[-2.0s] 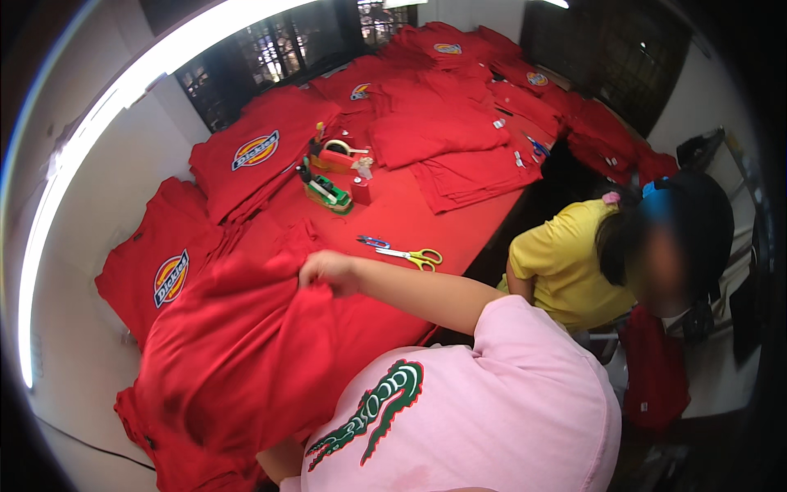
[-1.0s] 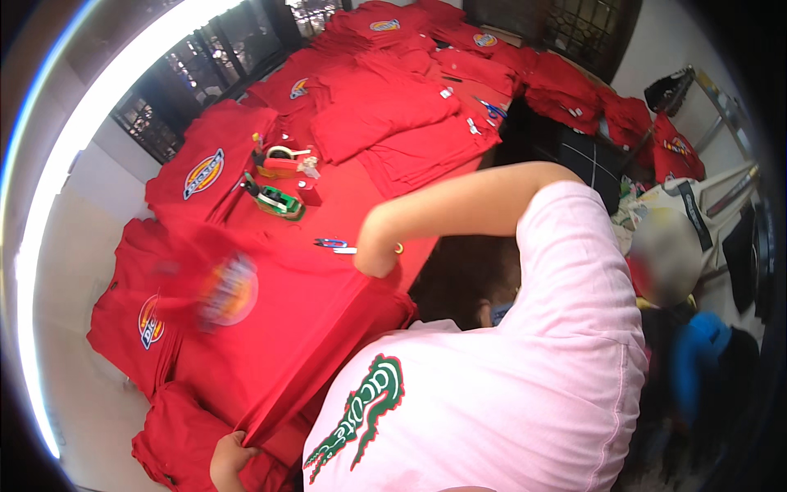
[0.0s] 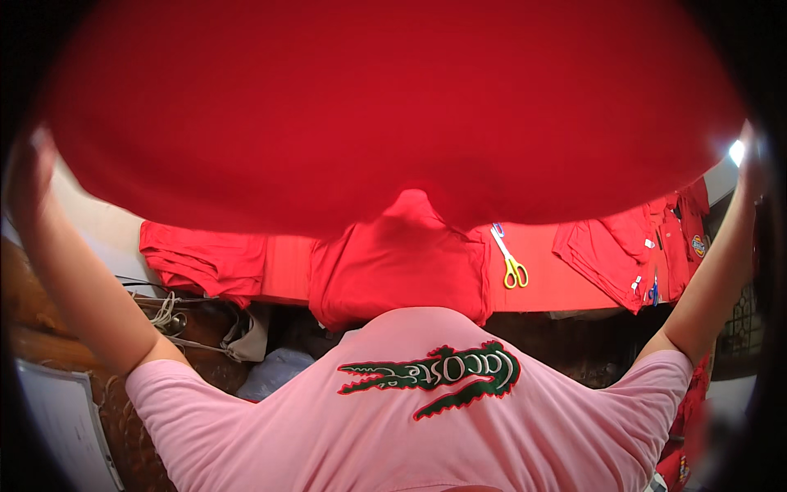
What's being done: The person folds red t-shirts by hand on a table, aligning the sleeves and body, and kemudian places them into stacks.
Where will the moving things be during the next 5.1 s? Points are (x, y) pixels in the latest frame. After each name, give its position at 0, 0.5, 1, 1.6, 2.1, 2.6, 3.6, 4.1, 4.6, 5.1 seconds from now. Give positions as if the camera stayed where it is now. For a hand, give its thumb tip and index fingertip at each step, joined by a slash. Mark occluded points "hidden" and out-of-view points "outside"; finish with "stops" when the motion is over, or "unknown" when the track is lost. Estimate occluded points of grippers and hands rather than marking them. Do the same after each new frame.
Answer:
red sleeveless Dickies shirt: (393, 105) (406, 114) (396, 229) (391, 238) (385, 243) (397, 254) (413, 248) (400, 243) (391, 278) (398, 282)
blue thread snips: (498, 229) (498, 229) (498, 229) (498, 229) (498, 229) (498, 229) (521, 247) (502, 213) (478, 273) (458, 228)
left hand: (117, 58)/(132, 36) (116, 179)/(94, 178) (316, 325)/(318, 307) (297, 278)/(297, 275) (305, 314)/(301, 311) (297, 297)/(293, 296) (358, 261)/(364, 252) (319, 216)/(314, 222) (309, 285)/(305, 288) (346, 233)/(333, 232)
right hand: (679, 116)/(674, 100) (680, 174)/(690, 155) (501, 329)/(497, 318) (490, 276)/(497, 269) (494, 322)/(498, 313) (501, 243)/(507, 243) (512, 246)/(513, 247) (483, 213)/(488, 209) (463, 273)/(471, 287) (443, 224)/(444, 237)

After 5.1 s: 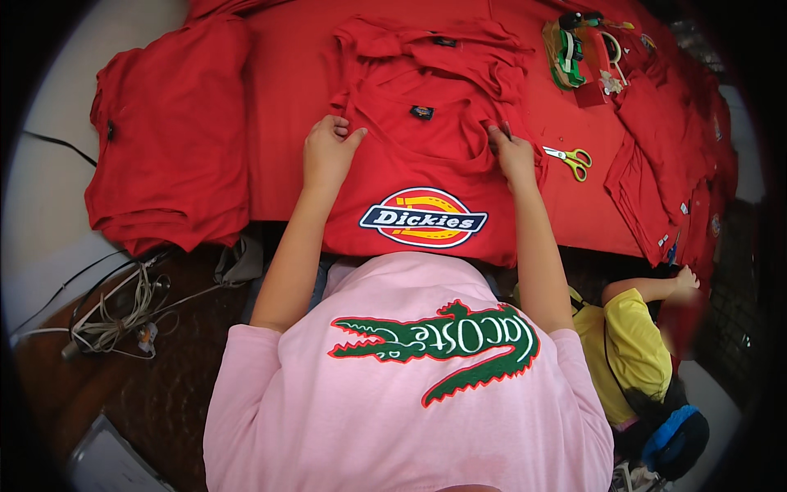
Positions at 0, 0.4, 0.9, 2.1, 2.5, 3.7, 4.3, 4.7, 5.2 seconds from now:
red sleeveless Dickies shirt: (421, 184) (414, 189) (408, 257) (463, 204) (430, 125) (416, 152) (424, 154) (426, 141) (432, 115)
blue thread snips: (505, 132) hidden hidden (662, 232) (583, 85) (544, 191) (559, 155) stops
left hand: (358, 130)/(339, 129) (348, 157)/(359, 144) (372, 294)/(368, 284) (135, 166)/(283, 98) (249, 11)/(339, 16) (319, 187)/(318, 173) (304, 113)/(307, 111) (326, 63)/(345, 70) (306, 15)/(350, 15)
right hand: (489, 124)/(485, 138) (497, 164)/(474, 160) (474, 313)/(482, 314) (613, 195)/(607, 165) (571, 65)/(569, 73) (518, 205)/(528, 199) (554, 159)/(562, 155) (510, 90)/(502, 96) (552, 50)/(526, 45)

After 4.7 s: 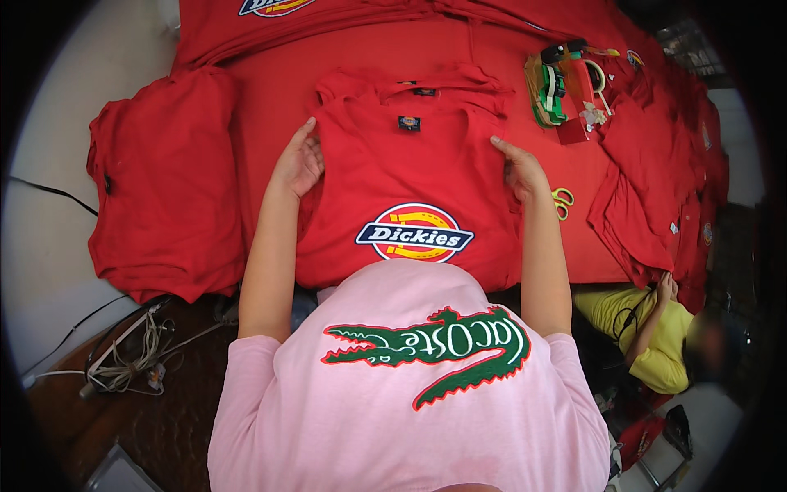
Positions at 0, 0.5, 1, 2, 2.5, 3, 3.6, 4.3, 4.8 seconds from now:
red sleeveless Dickies shirt: (412, 197) (413, 184) (417, 205) (419, 202) (450, 213) (422, 218) (408, 225) (413, 235) (419, 235)
blue thread snips: (541, 204) (540, 210) (540, 210) (540, 210) (537, 211) (481, 196) (470, 204) (457, 220) (457, 219)
left hand: (313, 120)/(332, 124) (289, 78)/(332, 75) (438, 218)/(412, 146) (379, 172)/(377, 157) (432, 199)/(443, 180) (422, 203)/(414, 193) (424, 213)/(414, 206) (421, 210)/(416, 207) (430, 212)/(428, 203)
right hand: (494, 138)/(487, 143) (534, 101)/(508, 97) (479, 203)/(455, 155) (526, 163)/(453, 152) (539, 217)/(544, 205) (481, 205)/(477, 191) (454, 205)/(461, 201) (449, 227)/(448, 224) (450, 226)/(447, 222)

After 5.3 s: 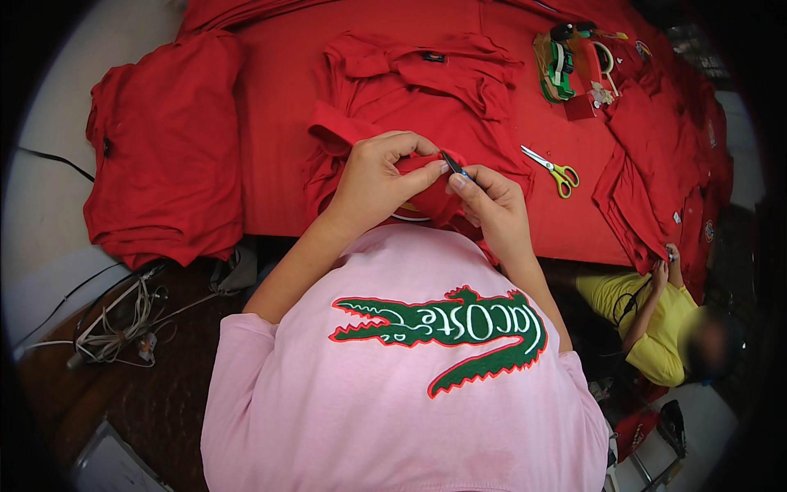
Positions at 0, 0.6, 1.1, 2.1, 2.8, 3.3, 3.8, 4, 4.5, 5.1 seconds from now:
red sleeveless Dickies shirt: (424, 191) (414, 168) (409, 177) (431, 163) (436, 130) (530, 160) (555, 57) (547, 76) (418, 149) (418, 140)
blue thread snips: (459, 170) (546, 159) (542, 197) stops
left hand: (436, 168)/(435, 156) (362, 85)/(360, 79) (346, 223)/(338, 208) (371, 157)/(365, 130) (402, 215)/(378, 183) (188, 116)/(193, 80) unknown
right hand: (456, 181)/(448, 188) (540, 157)/(546, 159) (463, 232)/(470, 214) (487, 208)/(489, 185) (486, 191)/(485, 191) (727, 275)/(732, 261) unknown

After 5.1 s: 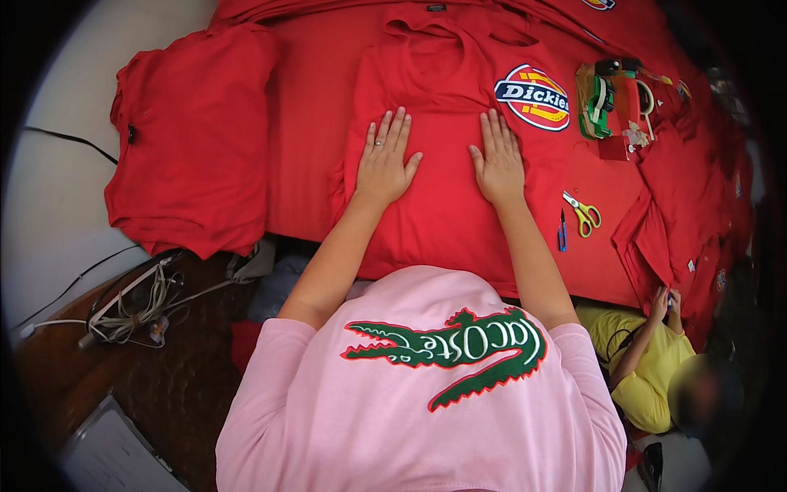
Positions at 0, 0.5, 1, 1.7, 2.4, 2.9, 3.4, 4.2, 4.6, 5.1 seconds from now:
red sleeveless Dickies shirt: (449, 160) (439, 164) (441, 163) (441, 169) (398, 262) (452, 186) (436, 176) (426, 185) (429, 185) (460, 137)
left hand: (420, 154)/(408, 115) (425, 131)/(417, 93) (428, 120)/(407, 72) (339, 259)/(326, 250) (322, 186)/(349, 135) (398, 102)/(392, 84) (322, 142)/(316, 131) (335, 169)/(316, 163) (303, 153)/(301, 149) (363, 19)/(354, 11)
right hand: (471, 143)/(485, 113) (450, 135)/(456, 100) (471, 108)/(478, 83) (478, 229)/(490, 200) (401, 392)/(362, 364) (532, 269)/(540, 250) (381, 204)/(368, 169) (506, 138)/(532, 131) (578, 157)/(576, 162) (619, 104)/(625, 109)

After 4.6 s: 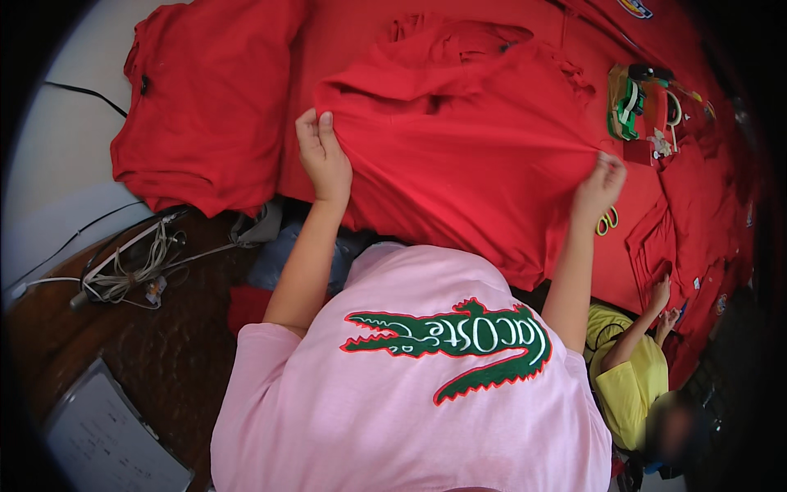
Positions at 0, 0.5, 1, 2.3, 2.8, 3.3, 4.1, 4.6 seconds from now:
red sleeveless Dickies shirt: (455, 160) (489, 116) (470, 137) (701, 220) (677, 309) hidden (480, 150) (483, 145)
left hand: (325, 115)/(323, 111) outside (407, 152)/(405, 117) (447, 151)/(452, 108) unknown
right hand: (605, 153)/(602, 157) (648, 108)/(653, 114) (505, 185)/(523, 155) unknown

